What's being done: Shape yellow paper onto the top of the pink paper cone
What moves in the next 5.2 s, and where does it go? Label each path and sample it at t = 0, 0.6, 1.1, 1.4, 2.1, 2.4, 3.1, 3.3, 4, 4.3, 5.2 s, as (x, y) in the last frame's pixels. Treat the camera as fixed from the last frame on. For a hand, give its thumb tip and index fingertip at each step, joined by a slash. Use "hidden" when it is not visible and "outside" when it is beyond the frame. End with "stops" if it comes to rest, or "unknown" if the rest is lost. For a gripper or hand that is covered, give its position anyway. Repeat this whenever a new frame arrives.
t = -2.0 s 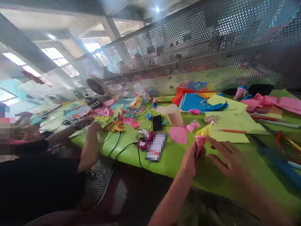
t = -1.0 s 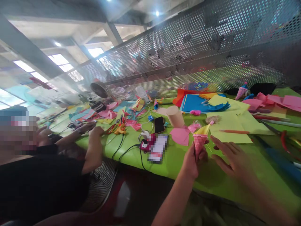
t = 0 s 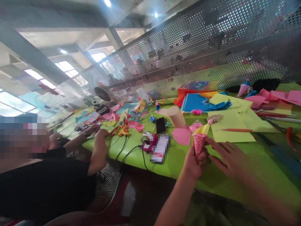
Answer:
pink paper cone with yellow swirl top: (199, 137) (198, 137) (197, 139) (197, 139) (201, 139) (201, 140) (204, 141) (204, 141) (205, 140) (203, 139) (200, 137)
left hand: (197, 139)/(206, 145) (197, 140)/(205, 147) (197, 141)/(203, 150) (196, 141)/(203, 149) (198, 139)/(207, 150) (199, 139)/(204, 153) (199, 142)/(206, 144) (199, 142)/(206, 144) (201, 143)/(205, 141) (204, 145)/(203, 141) (205, 143)/(202, 139)

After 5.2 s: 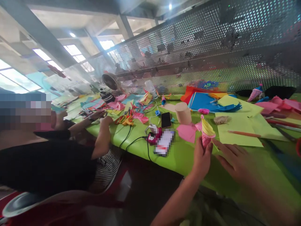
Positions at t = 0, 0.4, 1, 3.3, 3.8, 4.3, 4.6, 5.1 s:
pink paper cone with yellow swirl top: (207, 135) (210, 127) (219, 118) (224, 123) (223, 123) (220, 120) (219, 118) (218, 118)
left hand: (212, 142)/(209, 138) (216, 133)/(212, 130) (223, 125)/(219, 122) (221, 134)/(219, 127) (222, 132)/(219, 127) (222, 129)/(221, 123) (220, 124)/(219, 123) (218, 122)/(221, 121)
right hand: (219, 155)/(213, 140) (224, 145)/(218, 130) (228, 131)/(223, 119) (224, 133)/(221, 118) (224, 134)/(222, 118) (224, 134)/(221, 119) (223, 135)/(220, 120) (225, 135)/(222, 119)

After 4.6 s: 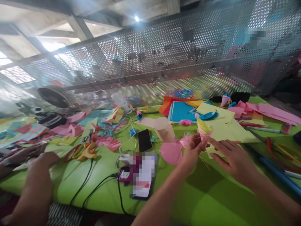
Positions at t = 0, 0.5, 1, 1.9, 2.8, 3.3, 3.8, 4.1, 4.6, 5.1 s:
pink paper cone with yellow swirl top: (205, 133) (203, 133) (204, 133) (213, 140) (214, 140) (211, 138) (213, 140) (211, 141) (213, 141) (211, 140)
left hand: (208, 141)/(205, 137) (205, 139)/(206, 135) (203, 138)/(206, 137) (215, 151)/(209, 147) (216, 151)/(210, 147) (215, 150)/(210, 146) (216, 150)/(211, 147) (215, 149)/(209, 145) (217, 152)/(211, 148) (214, 149)/(207, 146)
right hand: (213, 153)/(207, 137) (214, 151)/(209, 135) (217, 145)/(215, 130) (210, 148)/(210, 143) (212, 146)/(211, 141) (213, 145)/(212, 142) (212, 146)/(212, 143) (211, 146)/(210, 142) (218, 144)/(214, 133) (224, 143)/(225, 138)

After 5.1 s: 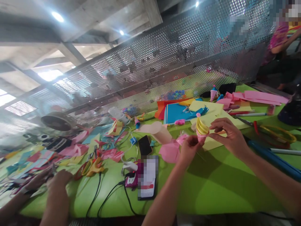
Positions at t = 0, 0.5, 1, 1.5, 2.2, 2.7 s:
right hand: (210, 134)/(210, 130) (207, 136)/(210, 128) (207, 134)/(210, 127) (206, 135)/(209, 127) (206, 135)/(207, 127) (201, 141)/(202, 133)

